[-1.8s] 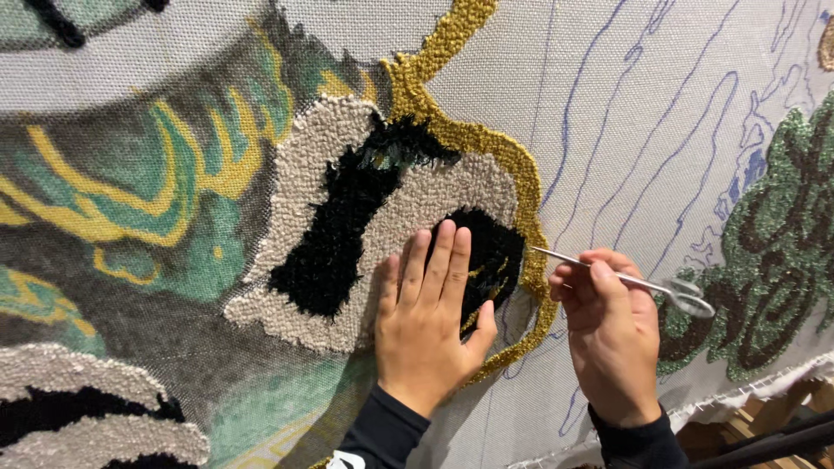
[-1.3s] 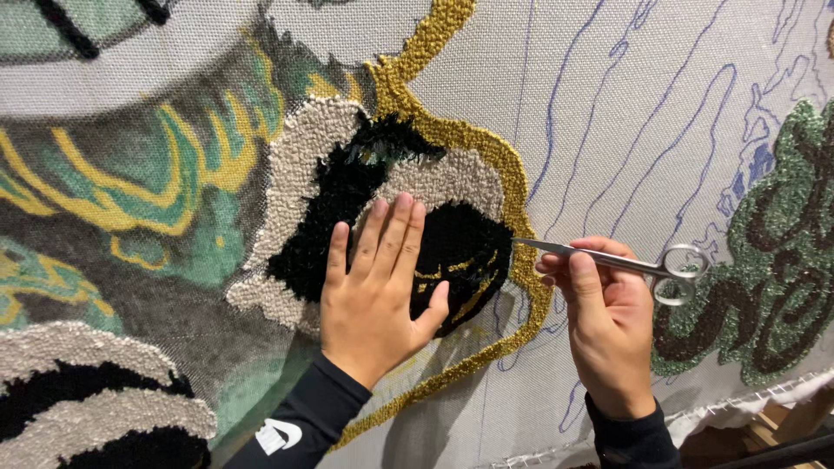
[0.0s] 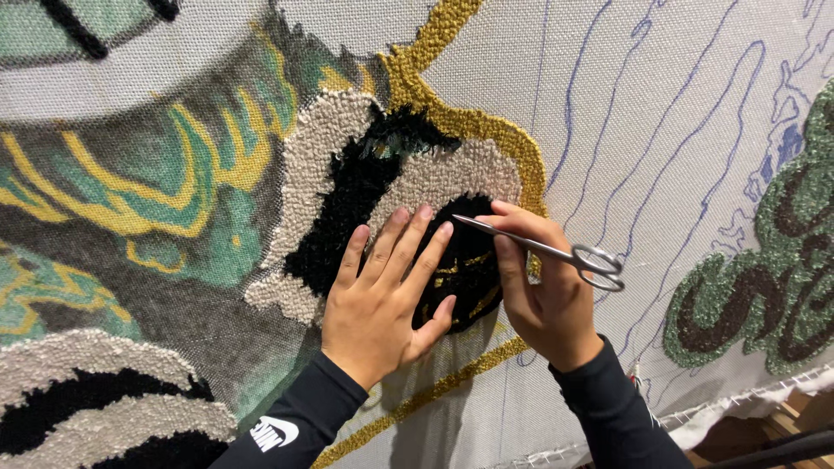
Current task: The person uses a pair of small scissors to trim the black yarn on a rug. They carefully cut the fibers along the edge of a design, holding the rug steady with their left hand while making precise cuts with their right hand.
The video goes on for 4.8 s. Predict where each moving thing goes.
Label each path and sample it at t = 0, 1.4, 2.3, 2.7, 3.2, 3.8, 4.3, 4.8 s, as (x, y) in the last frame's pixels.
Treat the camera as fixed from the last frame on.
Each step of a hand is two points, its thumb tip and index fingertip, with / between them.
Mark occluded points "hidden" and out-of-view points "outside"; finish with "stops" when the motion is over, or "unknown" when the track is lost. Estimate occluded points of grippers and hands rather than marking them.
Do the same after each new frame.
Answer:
small silver scissors: (545, 249) (503, 238) (526, 239) (507, 241) (524, 239) (531, 242) (521, 242) (524, 243)
left hand: (450, 299)/(446, 224) (451, 301)/(444, 228) (447, 295)/(433, 220) (449, 295)/(430, 217) (447, 294)/(429, 219) (447, 298)/(433, 221) (444, 303)/(428, 230) (444, 298)/(434, 221)
right hand: (503, 241)/(500, 219) (462, 228)/(459, 215) (484, 225)/(479, 212) (467, 227)/(462, 216) (484, 227)/(479, 215) stops

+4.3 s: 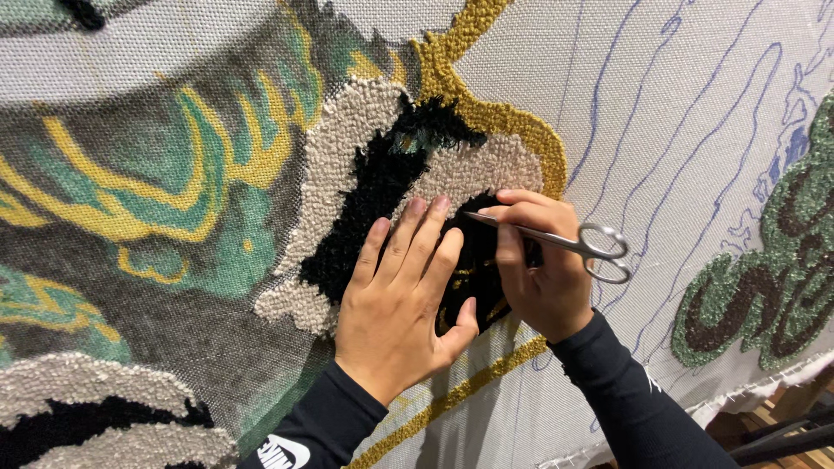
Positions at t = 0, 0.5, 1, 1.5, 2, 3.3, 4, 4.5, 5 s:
small silver scissors: (553, 240) (557, 241) (566, 234) (565, 236) (564, 240) (565, 241) (660, 256) (625, 258) (592, 235)
left hand: (469, 304)/(453, 227) (469, 299)/(460, 219) (471, 300)/(457, 218) (470, 303)/(458, 219) (474, 304)/(460, 218) (470, 309)/(459, 233) (485, 303)/(468, 217) (510, 305)/(498, 218) (514, 305)/(513, 222)
right hand: (505, 224)/(503, 216) (508, 226)/(507, 217) (518, 224)/(516, 212) (518, 224)/(513, 211) (516, 224)/(513, 213) (515, 227)/(513, 217) (613, 240)/(617, 227) (572, 243)/(580, 227) (544, 222)/(543, 208)

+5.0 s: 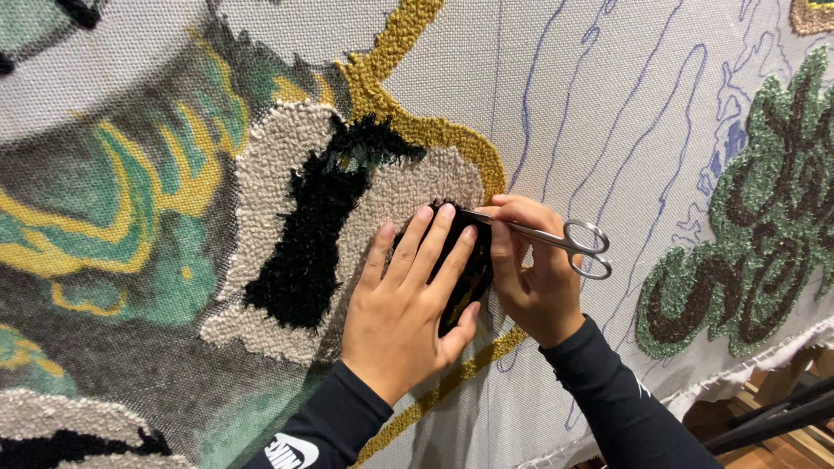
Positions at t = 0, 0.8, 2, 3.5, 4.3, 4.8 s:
small silver scissors: (541, 236) (539, 235) (554, 228) (558, 242) (565, 242) (558, 244)
left hand: (475, 309)/(467, 228) (476, 301)/(464, 221) (474, 292)/(457, 213) (471, 301)/(461, 223) stops
right hand: (496, 226)/(494, 213) (495, 223)/(498, 211) (508, 220)/(508, 204) (511, 230)/(510, 217) (520, 228)/(519, 216) (510, 232)/(512, 220)

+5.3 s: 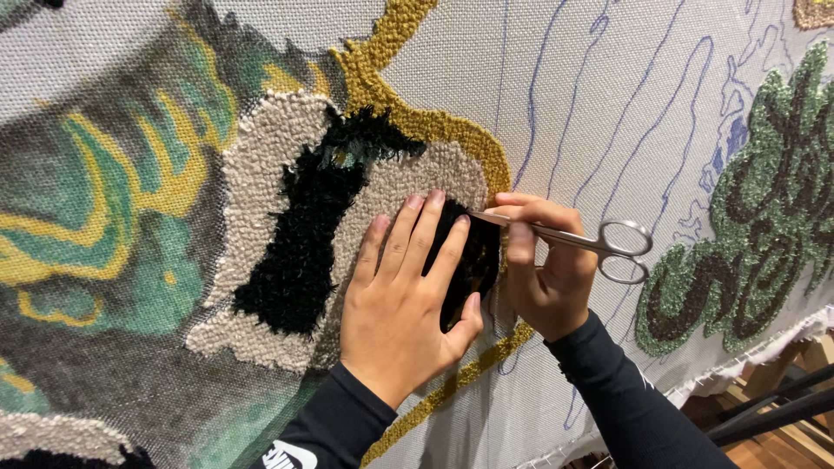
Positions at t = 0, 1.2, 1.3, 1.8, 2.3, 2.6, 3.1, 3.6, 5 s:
small silver scissors: (566, 237) (530, 234) (548, 234) (537, 236) (543, 236) (568, 239) (568, 240) (542, 235) (592, 247)
left hand: (474, 297)/(462, 214) (477, 298)/(461, 214) (472, 297)/(459, 216) (476, 298)/(460, 216) (477, 305)/(463, 222) (476, 305)/(466, 224) (474, 304)/(463, 226) (472, 305)/(458, 224) (464, 309)/(443, 217)
right hand: (517, 223)/(515, 212) (485, 218)/(482, 212) (497, 220)/(492, 212) (489, 221)/(483, 215) (498, 219)/(492, 213) (517, 224)/(514, 212) (518, 226)/(519, 215) (495, 227)/(491, 217) (545, 235)/(547, 223)

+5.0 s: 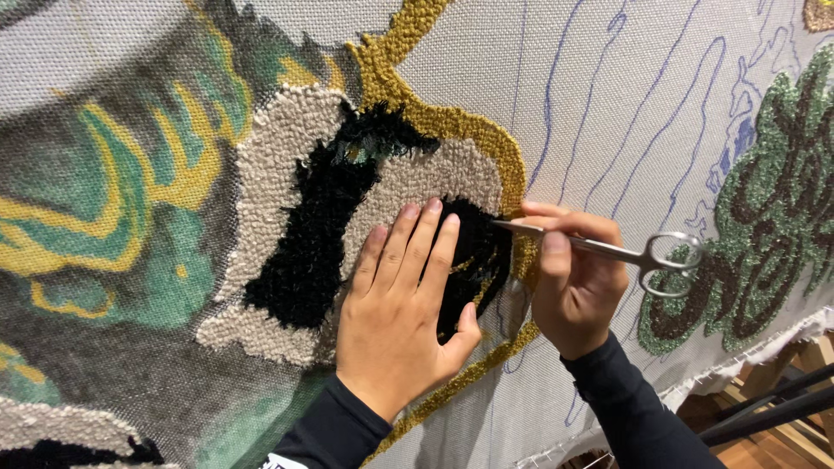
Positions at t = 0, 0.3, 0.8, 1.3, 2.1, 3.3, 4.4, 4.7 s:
small silver scissors: (599, 248) (600, 264) (598, 271) (623, 276) (598, 239) (563, 255) (550, 255) (555, 253)
left hand: (469, 308)/(449, 215) (476, 304)/(453, 216) (476, 303)/(430, 235) (500, 307)/(446, 239) (520, 318)/(493, 241) (508, 310)/(481, 239) (509, 309)/(478, 244) (504, 314)/(477, 244)
right hand: (552, 235)/(554, 223) (555, 252)/(557, 237) (556, 269)/(553, 255) (601, 272)/(582, 255) (558, 241)/(547, 221) (523, 248)/(510, 232) (510, 248)/(503, 234) (516, 246)/(504, 232)

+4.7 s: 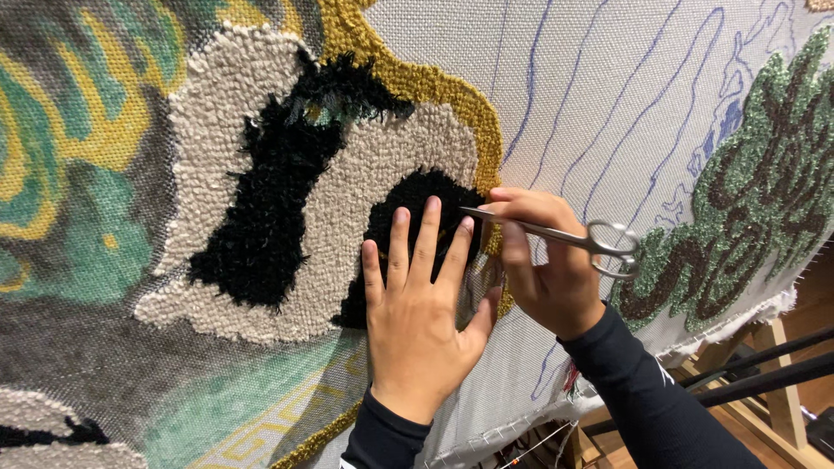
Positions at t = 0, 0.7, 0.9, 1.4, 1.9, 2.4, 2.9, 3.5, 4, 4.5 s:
small silver scissors: (555, 234) (566, 238) (557, 238) (564, 241) (557, 239) (554, 241) (561, 248) (540, 242) (555, 243) (564, 240)
right hand: (511, 223)/(499, 207) (520, 227)/(517, 210) (510, 227)/(504, 211) (518, 230)/(512, 217) (511, 227)/(502, 215) (506, 226)/(501, 214) (513, 230)/(507, 219) (494, 225)/(489, 212) (507, 225)/(502, 215) (517, 225)/(511, 213)

